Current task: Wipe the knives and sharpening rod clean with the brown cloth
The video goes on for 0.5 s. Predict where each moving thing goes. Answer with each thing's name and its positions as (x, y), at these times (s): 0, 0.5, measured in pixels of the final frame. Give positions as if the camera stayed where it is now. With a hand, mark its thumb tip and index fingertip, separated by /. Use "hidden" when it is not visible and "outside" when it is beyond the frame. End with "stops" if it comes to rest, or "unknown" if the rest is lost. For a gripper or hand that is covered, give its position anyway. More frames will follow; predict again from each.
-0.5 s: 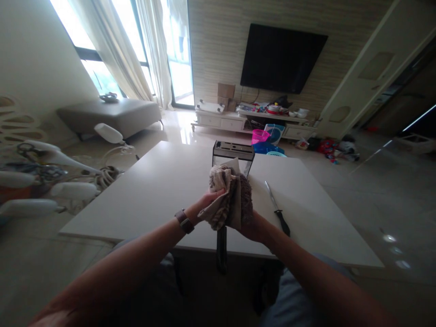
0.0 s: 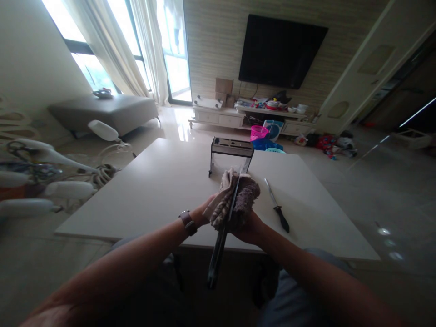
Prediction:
cleaver with black handle: (228, 216) (250, 194)
brown cloth: (232, 200) (258, 181)
left hand: (235, 193)/(238, 193) (238, 196)/(243, 209)
right hand: (229, 207)/(220, 205) (250, 185)/(250, 181)

